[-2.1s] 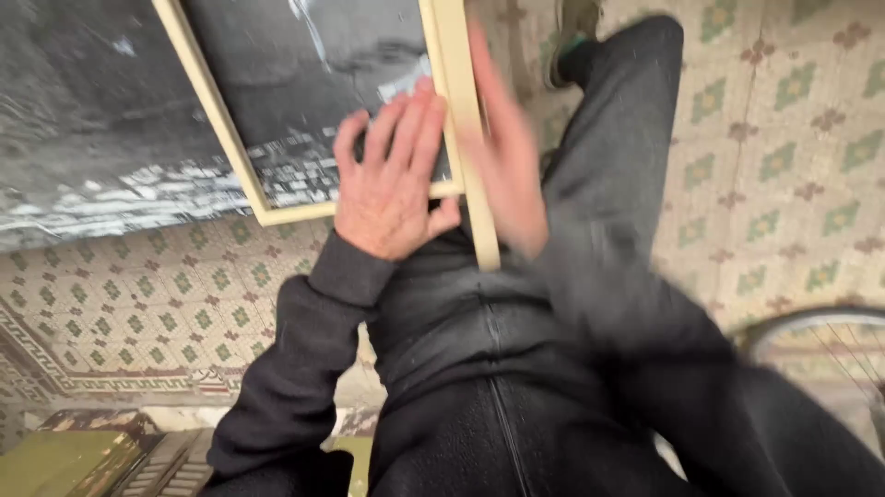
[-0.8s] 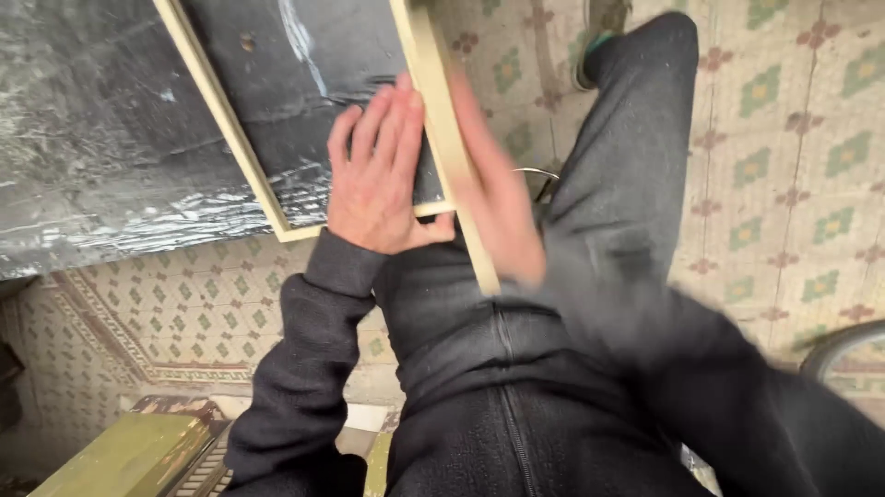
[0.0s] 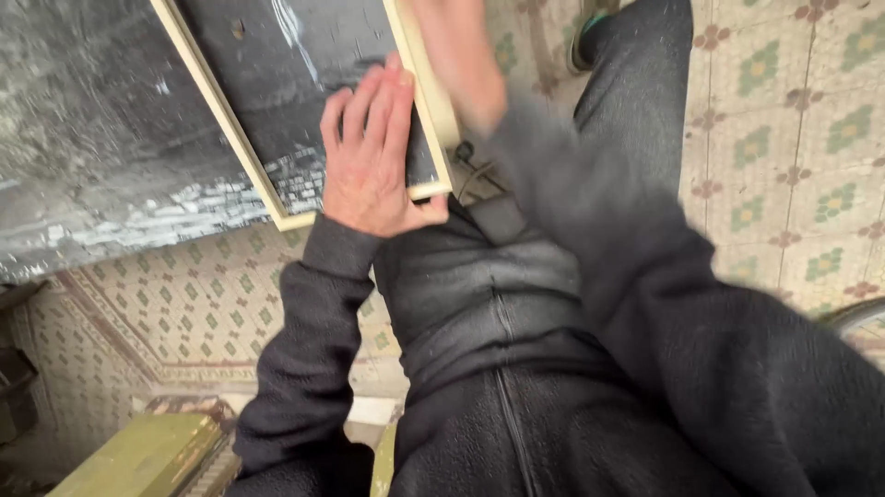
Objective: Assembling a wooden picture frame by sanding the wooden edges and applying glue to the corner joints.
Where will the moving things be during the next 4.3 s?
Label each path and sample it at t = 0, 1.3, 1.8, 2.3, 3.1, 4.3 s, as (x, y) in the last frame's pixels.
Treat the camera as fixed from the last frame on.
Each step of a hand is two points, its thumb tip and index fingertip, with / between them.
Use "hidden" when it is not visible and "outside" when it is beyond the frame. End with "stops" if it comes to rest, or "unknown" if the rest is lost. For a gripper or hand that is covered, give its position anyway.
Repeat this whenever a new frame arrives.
rectangular wooden picture frame: (307, 72) (305, 75) (290, 46) (294, 28) (292, 22) (289, 19)
long wooden sanding block: (426, 55) (431, 77) outside outside outside (410, 34)
right hand: (415, 44)/(414, 7) (424, 87)/(428, 32) outside outside outside outside

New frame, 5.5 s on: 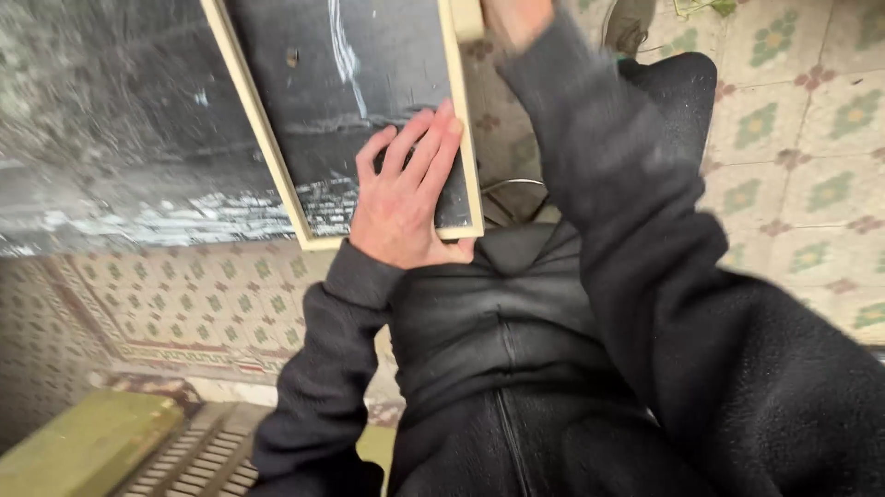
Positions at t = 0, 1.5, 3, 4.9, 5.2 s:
rectangular wooden picture frame: (353, 90) (361, 136) (338, 72) (333, 74) (361, 123)
long wooden sanding block: (467, 14) hidden (486, 210) outside (681, 136)
left hand: (472, 234)/(452, 124) (486, 245)/(459, 125) (487, 251)/(458, 123) (474, 247)/(444, 122) (480, 258)/(446, 151)

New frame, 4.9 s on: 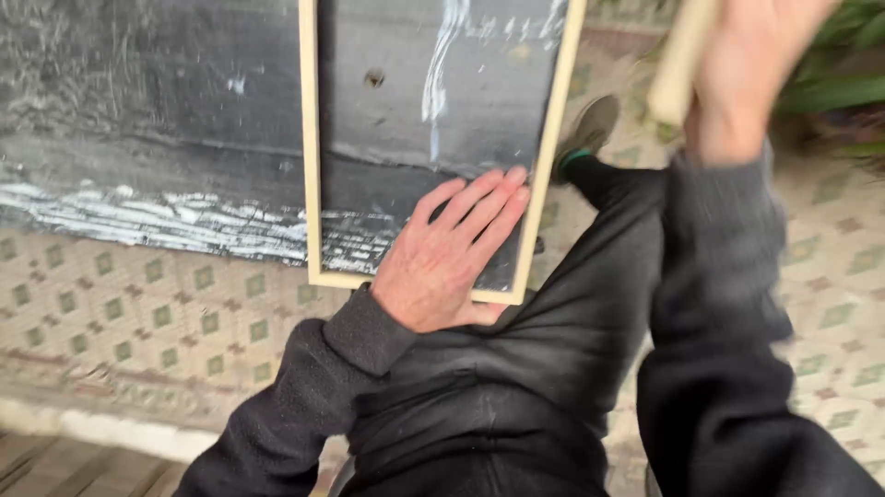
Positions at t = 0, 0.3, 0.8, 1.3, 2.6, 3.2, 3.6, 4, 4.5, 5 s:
rectangular wooden picture frame: (431, 110) (440, 165) (455, 95) (455, 95) (439, 170) (389, 163) (378, 183) (378, 183) (370, 186) (377, 189)
long wooden sanding block: (687, 48) (682, 248) (673, 265) (707, 266) (665, 366) (572, 352) (542, 361) (581, 332) (531, 317) (542, 289)
left hand: (500, 312)/(518, 187) (502, 324)/(506, 213) (521, 326)/(527, 287) (575, 94)/outside (307, 19)/(290, 14) (227, 175)/(211, 175) (301, 209)/(262, 165) (495, 300)/(529, 238) (509, 299)/(524, 217) (519, 296)/(527, 205)
right hand: (734, 18)/outside (681, 250)/(712, 217) (674, 263)/(702, 229) (704, 274)/(735, 235) (687, 400)/(661, 305) (595, 386)/(559, 274) (571, 397)/(542, 272) (599, 358)/(582, 256) (526, 305)/(561, 250) (540, 255)/(575, 207)

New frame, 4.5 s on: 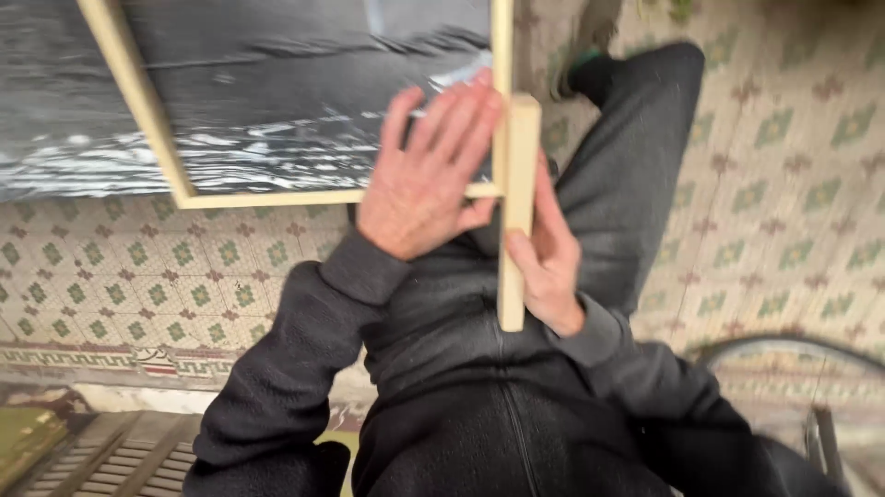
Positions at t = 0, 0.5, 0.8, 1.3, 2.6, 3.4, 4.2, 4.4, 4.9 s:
rectangular wooden picture frame: (311, 76) (319, 78) (312, 89) (287, 63) (320, 37) (341, 42) (343, 38) (345, 39) (330, 25)
long wooden sanding block: (519, 211) (527, 178) (532, 116) (519, 182) (522, 179) (519, 35) outside (526, 181) (515, 149)
left hand: (498, 201)/(496, 97) (507, 195)/(496, 79) (503, 200)/(497, 81) (501, 204)/(494, 77) (499, 205)/(493, 81) (501, 203)/(480, 85) (494, 205)/(477, 88) (504, 198)/(482, 78) (501, 197)/(481, 75)
right hand: (512, 199)/(544, 131) (520, 139)/(553, 75) (524, 151)/(556, 76) (522, 155)/(550, 83) (521, 140)/(551, 60) (514, 62)/outside outside (514, 156)/(537, 73) (509, 142)/(533, 65)

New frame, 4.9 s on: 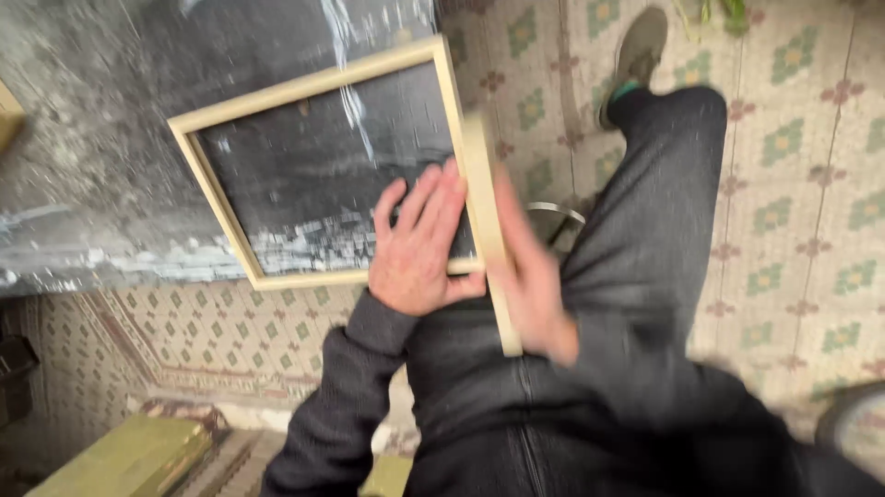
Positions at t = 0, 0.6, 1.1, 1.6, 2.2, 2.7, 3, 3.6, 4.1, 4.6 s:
rectangular wooden picture frame: (332, 168) (341, 193) (343, 187) (337, 190) (317, 205) (319, 203) (320, 190) (314, 185) (317, 188) (332, 200)
long wooden sanding block: (492, 235) (477, 130) (478, 123) (497, 144) (498, 245) (507, 224) (507, 140) (500, 233) (485, 124) (518, 117)
right hand: (486, 230)/(500, 164) (483, 132)/(487, 98) (474, 106)/(475, 105) (492, 112)/(496, 110) (489, 225)/(508, 163) (496, 221)/(524, 154) (501, 175)/(527, 112) (493, 221)/(518, 150) (483, 186)/(490, 124) (514, 101)/(532, 50)

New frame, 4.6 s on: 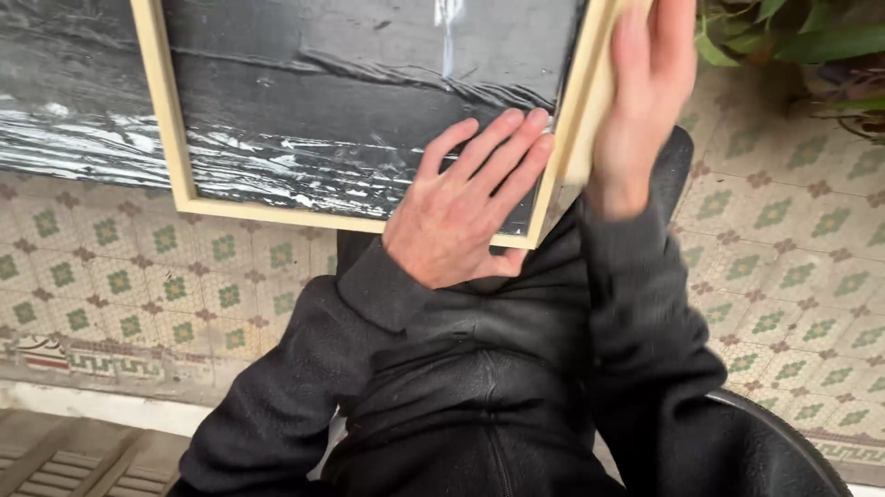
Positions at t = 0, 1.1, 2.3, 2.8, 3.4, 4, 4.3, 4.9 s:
rectangular wooden picture frame: (366, 97) (377, 77) (478, 51) (478, 51) (428, 56) (440, 74) (360, 59) (436, 69)
long wooden sanding block: (602, 76) (705, 47) (660, 201) (666, 203) (679, 198) (676, 220) (694, 225) (617, 218)
left hand: (524, 238)/(544, 126) (512, 246)/(540, 123) outside (574, 26)/outside (512, 249)/(550, 146) (427, 108)/(470, 53) outside (302, 31)/(284, 26)
right hand: (623, 53)/(644, 4) outside (653, 215)/(687, 172) (657, 217)/(696, 174) (668, 218)/(704, 178) (668, 231)/(708, 192) (697, 242)/(729, 197) (643, 250)/(627, 167)

